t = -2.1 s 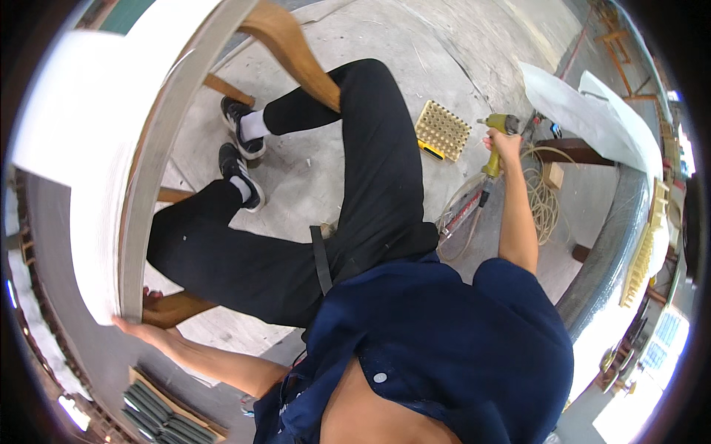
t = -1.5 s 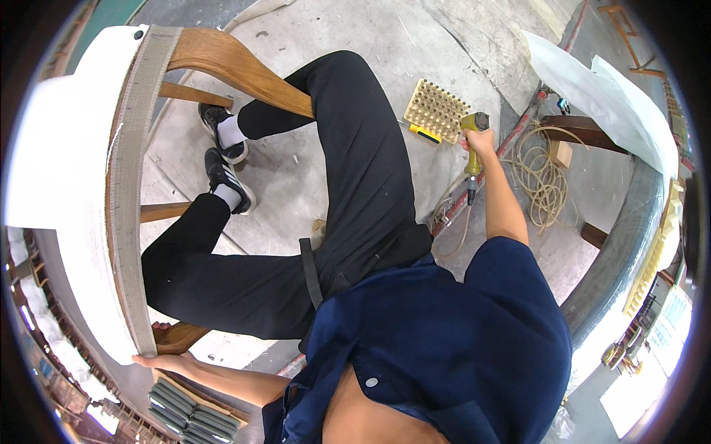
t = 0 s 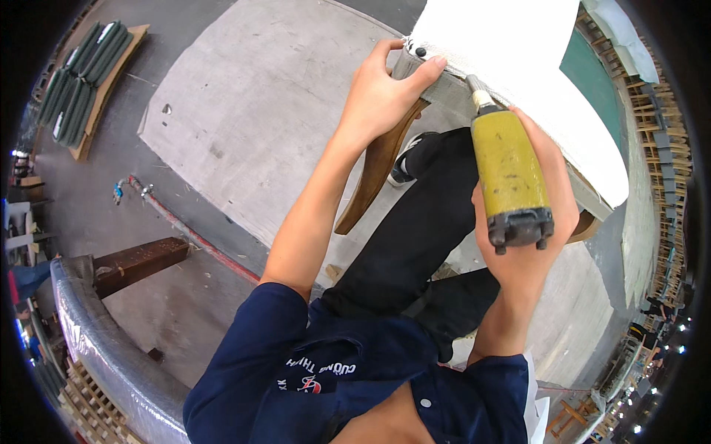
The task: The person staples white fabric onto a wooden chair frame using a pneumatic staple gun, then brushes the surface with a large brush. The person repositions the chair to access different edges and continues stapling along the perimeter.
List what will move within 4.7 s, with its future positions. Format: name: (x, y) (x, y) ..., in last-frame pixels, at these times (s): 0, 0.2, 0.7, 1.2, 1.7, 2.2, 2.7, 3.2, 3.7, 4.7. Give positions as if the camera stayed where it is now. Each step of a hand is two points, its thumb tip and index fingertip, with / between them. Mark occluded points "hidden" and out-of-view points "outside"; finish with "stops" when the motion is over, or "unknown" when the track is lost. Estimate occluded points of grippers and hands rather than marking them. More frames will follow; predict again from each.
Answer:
yellow-green pneumatic staple gun: (510, 172) (516, 149) (519, 136) (522, 137) (511, 131) (533, 112) (530, 102) (577, 202) (543, 344) (481, 327)
left hand: (440, 64)/(413, 54) (444, 62)/(411, 44) (450, 77)/(409, 41) (457, 69)/(414, 40) (452, 51)/(418, 37) (443, 48)/(411, 36) (438, 49)/(408, 36) (434, 70)/(410, 56) (366, 80)/(354, 65) (329, 47)/(324, 46)
right hand: (501, 174)/(524, 116) (504, 156)/(518, 96) (503, 142)/(509, 86) (507, 144)/(512, 88) (497, 137)/(502, 84) (505, 131)/(517, 112) (496, 127)/(517, 108) (543, 213)/(553, 204) (534, 338)/(536, 336) (480, 321)/(477, 322)

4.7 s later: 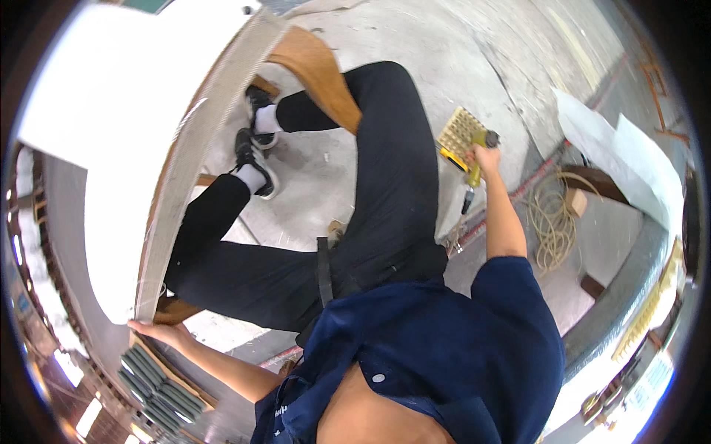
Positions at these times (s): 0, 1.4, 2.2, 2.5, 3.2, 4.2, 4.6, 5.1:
yellow-green pneumatic staple gun: (483, 143) (356, 49) (355, 21) (347, 13) (348, 16) (503, 172) stops
left hand: (131, 323)/(135, 303) (186, 130)/(182, 105) (197, 123)/(187, 105) (197, 122)/(186, 104) (182, 133)/(181, 106) (164, 175)/(160, 134) (172, 181)/(162, 135) (171, 185)/(165, 135)
right hand: (475, 140)/(475, 144) (314, 87)/(315, 74) (319, 77)/(329, 67) (315, 72)/(326, 63) (325, 56)/(338, 63) (495, 174)/(496, 175) stops

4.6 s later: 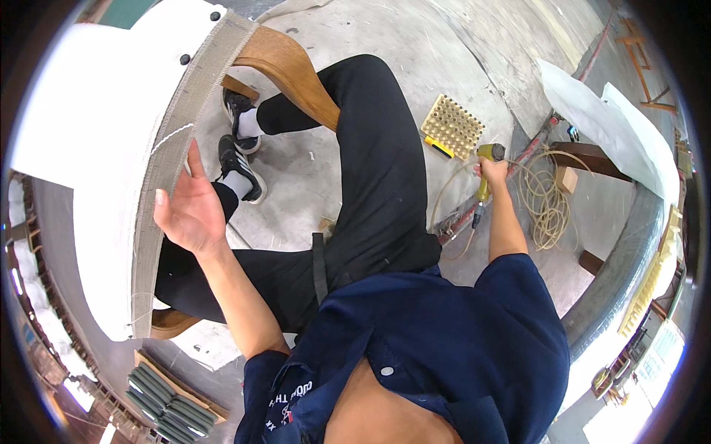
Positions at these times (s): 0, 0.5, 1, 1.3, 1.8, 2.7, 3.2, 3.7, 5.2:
yellow-green pneumatic staple gun: (490, 157) (490, 156) (507, 110) (395, 50) (346, 69) (314, 81) (306, 75) (272, 86) (249, 56)
left hand: (158, 192)/(145, 149) (158, 196)/(147, 149) (158, 190)/(153, 146) (163, 173)/(154, 144) (185, 102)/(161, 107) (155, 163)/(161, 125) (162, 153)/(156, 129) (164, 150)/(157, 131) (162, 145)/(156, 120)
right hand: (479, 159)/(480, 159) (478, 156)/(479, 156) (479, 120)/(481, 107) (345, 95)/(343, 44) (301, 108)/(296, 44) (284, 121)/(266, 53) (275, 124)/(255, 53) (247, 125)/(228, 68) (252, 109)/(251, 79)

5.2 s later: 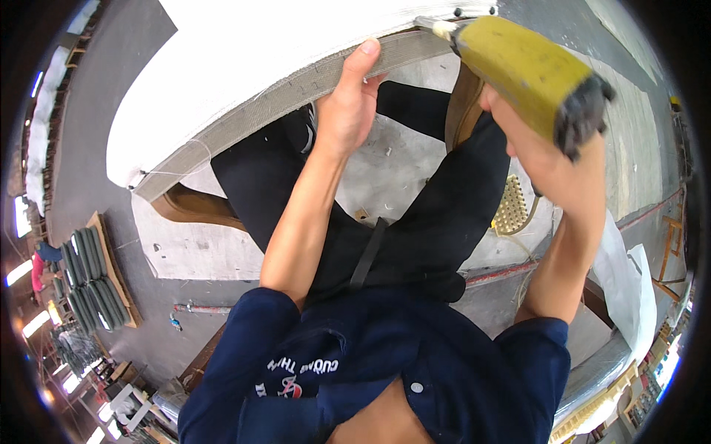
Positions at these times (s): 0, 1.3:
yellow-green pneumatic staple gun: (528, 80) (527, 243)
left hand: (373, 44)/(369, 21) (335, 31)/(341, 8)
right hand: (500, 107)/(508, 88) (518, 236)/(518, 236)

